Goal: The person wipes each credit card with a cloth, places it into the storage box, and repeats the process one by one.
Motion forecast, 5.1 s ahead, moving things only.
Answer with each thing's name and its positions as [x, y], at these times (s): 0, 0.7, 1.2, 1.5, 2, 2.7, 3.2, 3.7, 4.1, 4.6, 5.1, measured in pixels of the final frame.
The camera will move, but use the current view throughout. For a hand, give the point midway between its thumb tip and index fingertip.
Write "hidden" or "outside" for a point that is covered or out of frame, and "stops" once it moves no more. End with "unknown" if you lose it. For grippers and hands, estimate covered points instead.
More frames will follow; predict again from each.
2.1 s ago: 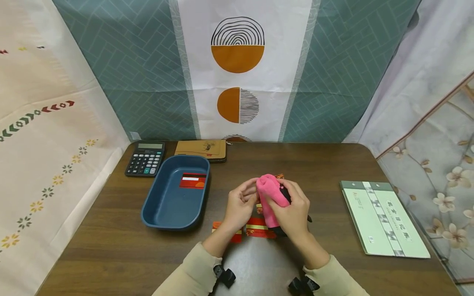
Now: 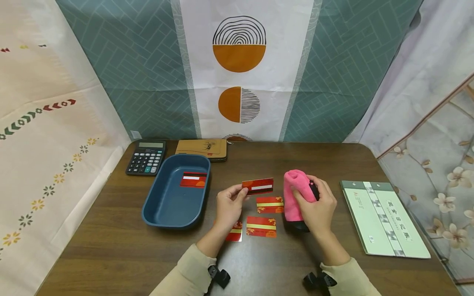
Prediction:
pink cleaning cloth with black trim: [297, 197] [279, 200] [286, 197] [282, 198] [285, 198] [282, 199] [294, 198] [297, 198] [295, 198] [299, 198] [302, 199]
red credit card: [258, 186] [266, 186] [263, 187] [267, 186] [264, 187] [262, 188] [238, 182] [200, 168] [193, 176] stops
left hand: [246, 187] [254, 187] [251, 186] [255, 187] [252, 187] [249, 186] [223, 175] [185, 163] [177, 172] [184, 172] [218, 176]
right hand: [299, 182] [277, 187] [286, 183] [281, 185] [284, 185] [283, 186] [296, 183] [299, 183] [297, 183] [300, 182] [303, 184]

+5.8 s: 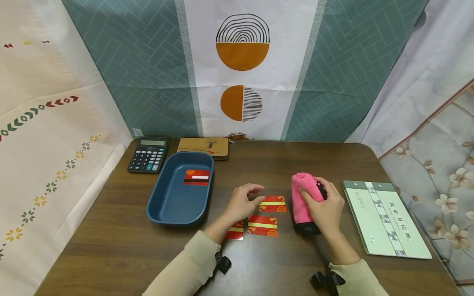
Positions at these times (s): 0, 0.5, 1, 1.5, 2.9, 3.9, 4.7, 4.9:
pink cleaning cloth with black trim: [305, 199] [306, 199] [300, 200] [293, 200] [289, 197] [287, 198] [288, 196] [295, 195]
red credit card: [272, 204] [266, 203] [258, 198] [260, 185] [265, 186] [267, 187] [266, 185] [266, 182]
left hand: [262, 194] [260, 202] [252, 198] [250, 184] [256, 184] [258, 184] [254, 181] [252, 182]
right hand: [306, 184] [306, 184] [300, 185] [291, 184] [288, 183] [288, 186] [288, 183] [297, 180]

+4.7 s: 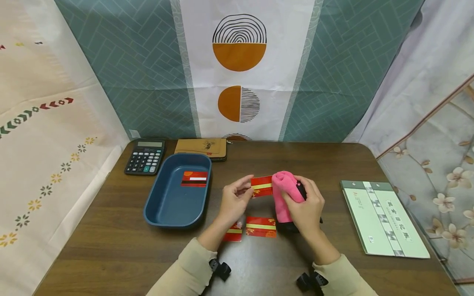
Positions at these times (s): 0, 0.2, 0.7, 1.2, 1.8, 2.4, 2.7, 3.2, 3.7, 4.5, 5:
pink cleaning cloth with black trim: [286, 197] [293, 196] [296, 195] [292, 196] [283, 197] [281, 196] [285, 194] [275, 200] [274, 198] [289, 193] [292, 194]
red credit card: [264, 186] [264, 183] [262, 183] [259, 185] [262, 181] [263, 182] [263, 182] [267, 186] [268, 184] [254, 184] [224, 169]
left hand: [252, 182] [250, 183] [249, 187] [247, 184] [251, 180] [251, 181] [251, 182] [255, 184] [256, 184] [241, 180] [208, 165]
right hand: [286, 184] [295, 181] [298, 180] [293, 182] [283, 183] [280, 183] [284, 181] [275, 186] [272, 185] [290, 179] [293, 179]

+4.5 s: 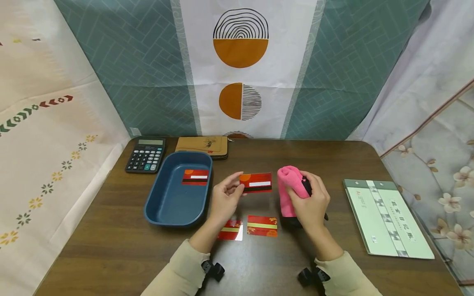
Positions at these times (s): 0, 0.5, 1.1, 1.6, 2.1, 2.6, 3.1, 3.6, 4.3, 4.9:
pink cleaning cloth with black trim: [291, 192] [294, 193] [293, 195] [294, 196] [297, 196] [300, 197] [300, 198] [296, 199] stops
red credit card: [256, 183] [224, 168] [191, 170] [196, 175] stops
red credit card: [230, 229] [230, 229] [230, 229] [230, 229] [230, 229] [230, 229] [229, 230] [242, 216] [241, 214] [244, 201]
red credit card: [262, 226] [262, 226] [262, 226] [262, 226] [262, 226] [262, 226] [262, 226] [271, 224] stops
left hand: [242, 179] [209, 164] [177, 166] [180, 173] [193, 168] [238, 202] [234, 226] [246, 216] [237, 216] [238, 201]
right hand: [292, 179] [295, 178] [294, 180] [294, 181] [298, 180] [300, 182] [301, 183] [297, 184] stops

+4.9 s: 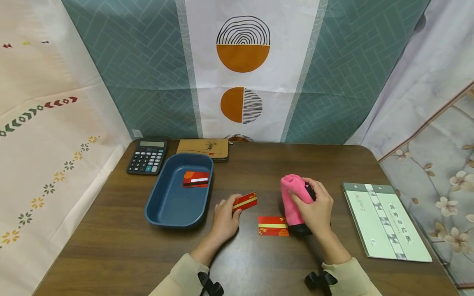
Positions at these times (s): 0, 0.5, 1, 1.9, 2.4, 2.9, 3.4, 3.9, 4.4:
pink cleaning cloth with black trim: [295, 201] [290, 201] [283, 199] [285, 198] [272, 204] [283, 200] [274, 203] [294, 199] [294, 200]
red credit card: [244, 202] [253, 194] [262, 191] [263, 188] [269, 191] [264, 189] [267, 190] [261, 186] [254, 185]
left hand: [239, 203] [246, 195] [255, 188] [253, 186] [256, 191] [254, 189] [255, 190] [247, 187] [244, 189]
right hand: [295, 186] [289, 187] [282, 185] [284, 184] [271, 191] [282, 187] [273, 190] [294, 184] [296, 185]

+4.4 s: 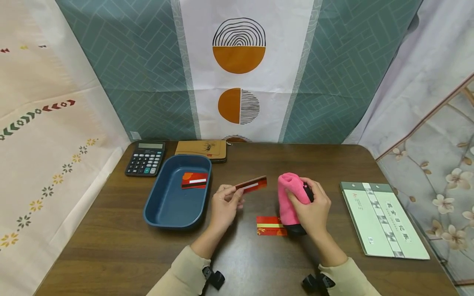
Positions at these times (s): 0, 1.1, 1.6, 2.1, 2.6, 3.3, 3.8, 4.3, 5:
pink cleaning cloth with black trim: [292, 199] [270, 202] [284, 199] [272, 202] [281, 200] [272, 201] [286, 198] [295, 197] [292, 200]
red credit card: [251, 185] [265, 193] [260, 193] [266, 190] [260, 190] [257, 189] [248, 187] [209, 175] [194, 181]
left hand: [241, 189] [254, 189] [249, 189] [255, 190] [249, 189] [247, 187] [234, 184] [194, 172] [182, 176]
right hand: [293, 185] [269, 190] [282, 186] [270, 189] [280, 186] [271, 188] [287, 184] [294, 182] [293, 186]

